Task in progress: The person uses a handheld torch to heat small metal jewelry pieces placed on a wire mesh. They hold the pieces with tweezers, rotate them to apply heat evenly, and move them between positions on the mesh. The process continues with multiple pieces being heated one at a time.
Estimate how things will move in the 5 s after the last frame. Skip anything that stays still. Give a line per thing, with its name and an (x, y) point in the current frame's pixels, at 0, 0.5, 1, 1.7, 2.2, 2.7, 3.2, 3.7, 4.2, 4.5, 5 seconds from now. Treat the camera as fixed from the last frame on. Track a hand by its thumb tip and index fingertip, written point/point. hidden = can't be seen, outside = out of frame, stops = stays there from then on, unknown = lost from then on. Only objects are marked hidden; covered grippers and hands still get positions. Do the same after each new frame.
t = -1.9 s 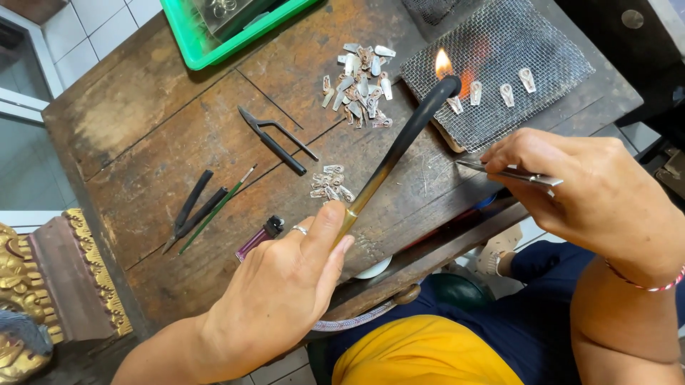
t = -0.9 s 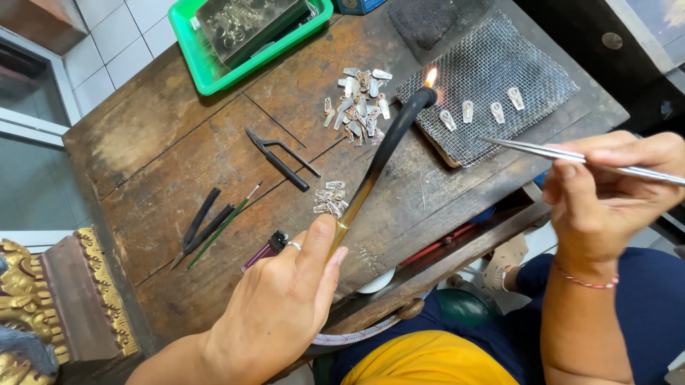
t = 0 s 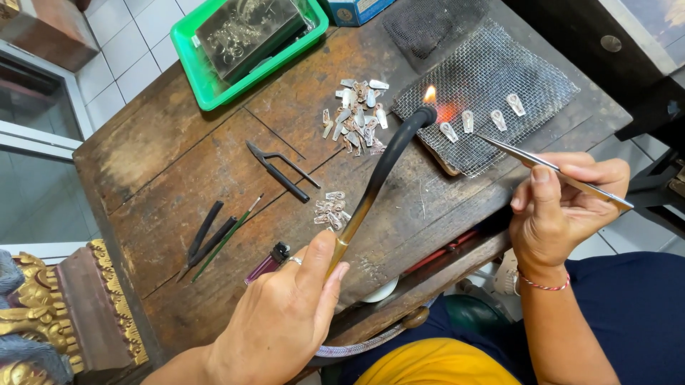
gas torch with curved black neck and brass handle: (372, 188) (378, 194) (347, 185) (382, 200) (363, 184) (383, 201) (384, 200) (373, 189) (363, 183) (372, 191) (364, 181)
long metal tweezers: (554, 171) (565, 187) (577, 188) (563, 191) (553, 182) (557, 171) (554, 172) (548, 160) (537, 163) (543, 165) (543, 166)
left hand: (344, 275)/(332, 237) (346, 278)/(336, 241) (332, 273)/(315, 236) (344, 286)/(333, 244) (335, 274)/(322, 235) (345, 284)/(337, 246) (346, 284)/(336, 243) (344, 269)/(333, 232) (338, 266)/(324, 226) (343, 277)/(331, 242) (342, 266)/(330, 227)
right hand: (544, 165)/(574, 175) (556, 178)/(580, 191) (571, 184)/(596, 194) (557, 186)/(583, 195) (542, 173)/(571, 186) (549, 162)/(576, 177) (548, 165)/(577, 178) (536, 152)/(562, 163) (525, 154)/(554, 166) (532, 157)/(563, 170) (532, 158)/(563, 172)

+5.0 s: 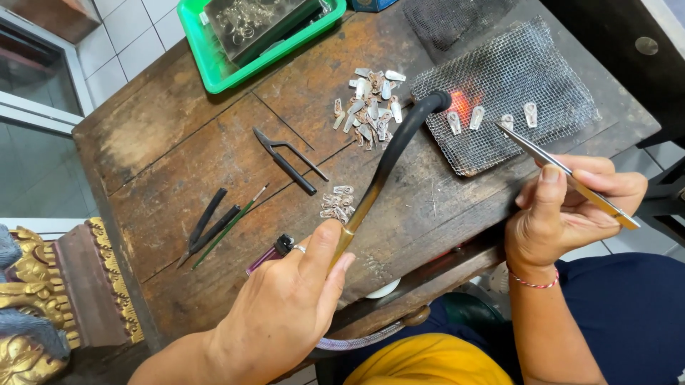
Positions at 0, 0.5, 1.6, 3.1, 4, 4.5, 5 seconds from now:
gas torch with curved black neck and brass handle: (378, 180) (377, 182) (376, 185) (376, 184) (369, 176) (391, 195) (377, 179)

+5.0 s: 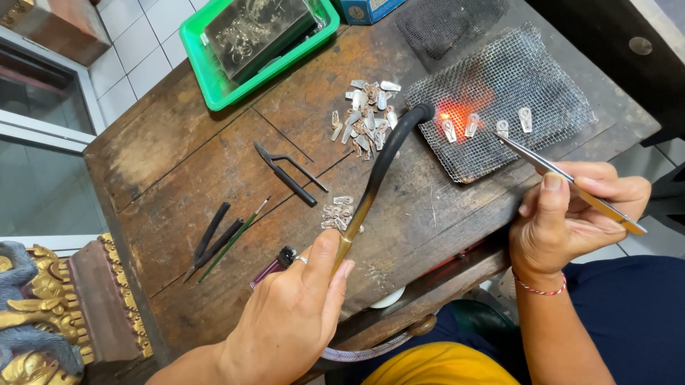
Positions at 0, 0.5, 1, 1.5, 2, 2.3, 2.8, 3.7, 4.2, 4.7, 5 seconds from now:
gas torch with curved black neck and brass handle: (372, 188) (392, 207) (386, 199) (366, 183) (379, 195) (342, 177) (390, 205) (370, 203) (401, 214) (345, 187) (390, 196)
long metal tweezers: (570, 183) (570, 183) (569, 182) (552, 184) (553, 180) (547, 187) (537, 184) (545, 183) (570, 183) (563, 185) (553, 181)
left hand: (348, 273)/(335, 232) (355, 290)/(346, 249) (356, 282)/(343, 242) (349, 267)/(332, 227) (354, 275)/(343, 238) (337, 259)/(317, 220) (356, 285)/(345, 251) (351, 284)/(334, 246) (362, 292)/(352, 257) (347, 264)/(330, 228) (368, 277)/(358, 238)
right hand: (558, 175)/(589, 188) (558, 172)/(589, 188) (558, 174)/(590, 189) (540, 174)/(569, 187) (542, 171)/(572, 185) (533, 177)/(563, 190) (525, 176)/(552, 187) (533, 174)/(562, 187) (562, 176)/(587, 192) (552, 171)/(575, 191) (543, 171)/(569, 186)

